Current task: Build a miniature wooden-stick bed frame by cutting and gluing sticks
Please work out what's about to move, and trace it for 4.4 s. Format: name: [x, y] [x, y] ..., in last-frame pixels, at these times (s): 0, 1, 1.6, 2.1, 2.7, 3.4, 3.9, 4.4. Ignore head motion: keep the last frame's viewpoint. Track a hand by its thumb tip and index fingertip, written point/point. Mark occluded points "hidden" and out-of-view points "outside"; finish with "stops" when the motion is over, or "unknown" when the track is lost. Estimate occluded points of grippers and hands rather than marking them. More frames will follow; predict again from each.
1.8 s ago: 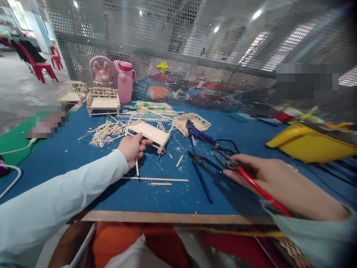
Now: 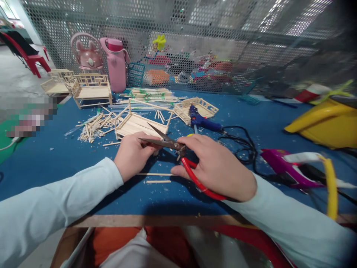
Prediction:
right hand: [170, 169]/[175, 144] [168, 168]/[178, 148] [167, 171]/[179, 150] [167, 167]/[179, 151] [177, 154]/[185, 151] [169, 170]/[178, 151] [167, 169]/[178, 152] [172, 159]/[183, 155]

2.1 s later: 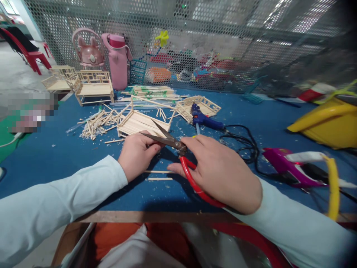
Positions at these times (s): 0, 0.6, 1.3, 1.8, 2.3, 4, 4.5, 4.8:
scissors with red and yellow handles: [184, 151] [191, 147] [185, 151] [185, 151] [186, 152] [244, 153] stops
thin wooden stick: hidden hidden hidden hidden hidden [149, 157] [177, 118] [169, 108]
left hand: [159, 144]/[165, 148] [164, 142]/[167, 142] [158, 144]/[167, 145] [159, 144]/[167, 146] [163, 143]/[170, 144] [152, 135]/[153, 119] [110, 103]/[109, 107] [115, 114]/[118, 117]
right hand: [169, 165]/[181, 149] [179, 152]/[188, 150] [171, 169]/[181, 149] [170, 167]/[180, 151] [175, 158]/[185, 153] [144, 167]/[145, 165] [175, 126]/[179, 128] [165, 118]/[168, 121]

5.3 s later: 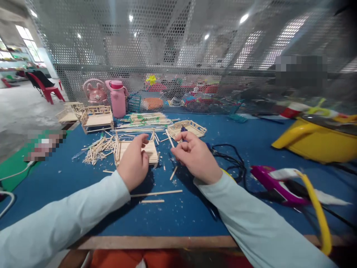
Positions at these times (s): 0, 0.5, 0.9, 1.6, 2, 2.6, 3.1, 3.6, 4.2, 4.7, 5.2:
miniature wooden-stick bed frame: [136, 152] [137, 151] [137, 151] [138, 151] [137, 151] [136, 152] [136, 152] [137, 150] [144, 149] [145, 149] [147, 149]
thin wooden stick: [170, 140] [158, 144] [157, 144] [157, 143] [158, 143] [156, 142] [166, 141] [183, 130] [190, 123] [193, 119] [171, 138]
left hand: [144, 152]/[149, 136] [146, 144]/[152, 140] [147, 142]/[151, 136] [152, 134]/[158, 139] [153, 134]/[159, 138] [144, 139]/[148, 134] [153, 153]/[155, 150] [138, 161]/[147, 152] [133, 157]/[142, 150] [128, 151]/[137, 151] [130, 155]/[138, 153]
right hand: [169, 149]/[175, 142] [158, 151]/[167, 151] [158, 148]/[167, 149] [157, 147]/[166, 148] [156, 146]/[164, 148] [155, 146]/[164, 148] [165, 146]/[170, 143] [176, 137]/[180, 134] [182, 131]/[189, 132] [182, 129]/[185, 133] [168, 147]/[171, 149]

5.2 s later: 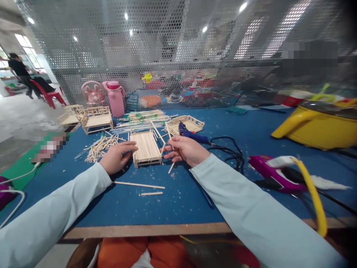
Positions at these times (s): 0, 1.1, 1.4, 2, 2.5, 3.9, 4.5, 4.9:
thin wooden stick: [169, 134] [144, 151] [148, 151] stops
right hand: [167, 143]/[169, 144] [153, 150]/[152, 150] [171, 148]/[165, 131] [161, 151]/[159, 149] stops

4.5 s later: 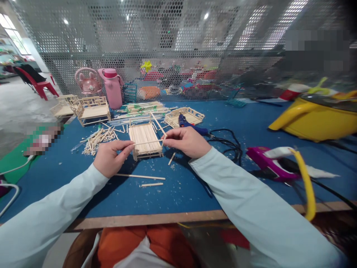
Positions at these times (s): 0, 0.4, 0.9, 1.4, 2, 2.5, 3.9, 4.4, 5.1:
scissors with red and yellow handles: hidden hidden hidden hidden hidden hidden [195, 153] [192, 163] [180, 168]
thin wooden stick: [148, 142] [148, 143] [149, 142] [148, 143] [149, 143] [149, 143] [160, 157] [159, 156] [164, 162]
left hand: [133, 147]/[135, 145] [133, 146]/[136, 145] [134, 146]/[136, 145] [136, 149]/[134, 141] [135, 147]/[136, 147] [136, 147]/[136, 147] [168, 160]/[167, 163] [165, 157]/[168, 162] [164, 167]/[167, 177]
right hand: [162, 143]/[162, 142] [162, 144]/[162, 142] [161, 142]/[163, 143] [162, 142]/[164, 143] [162, 143]/[163, 142] [162, 143]/[163, 142] [207, 160]/[200, 146] [194, 171]/[184, 155] [174, 174]/[176, 161]

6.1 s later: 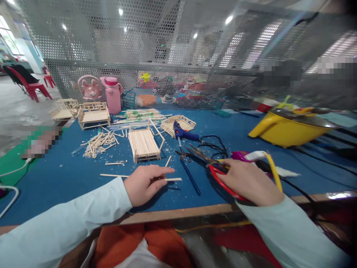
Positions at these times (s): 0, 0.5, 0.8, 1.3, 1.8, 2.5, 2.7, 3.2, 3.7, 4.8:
scissors with red and yellow handles: [212, 164] [203, 159] [214, 166] [210, 176] [200, 173] [179, 165] stops
thin wooden stick: [170, 179] [172, 188] [173, 189] [175, 191] [163, 159] [148, 147] stops
left hand: [167, 180]/[175, 172] [167, 188]/[174, 182] [168, 189]/[175, 184] [170, 191]/[177, 186] [153, 164]/[164, 156] [136, 153]/[136, 143] [140, 152]/[138, 147] [137, 148]/[138, 151] stops
right hand: [213, 166]/[218, 172] [209, 165]/[205, 155] [224, 173]/[217, 158] [219, 184]/[209, 174] [174, 160]/[165, 157] [163, 144]/[160, 144] [162, 145]/[158, 145] [168, 147]/[161, 135] [161, 147]/[159, 145] [160, 145]/[159, 146]

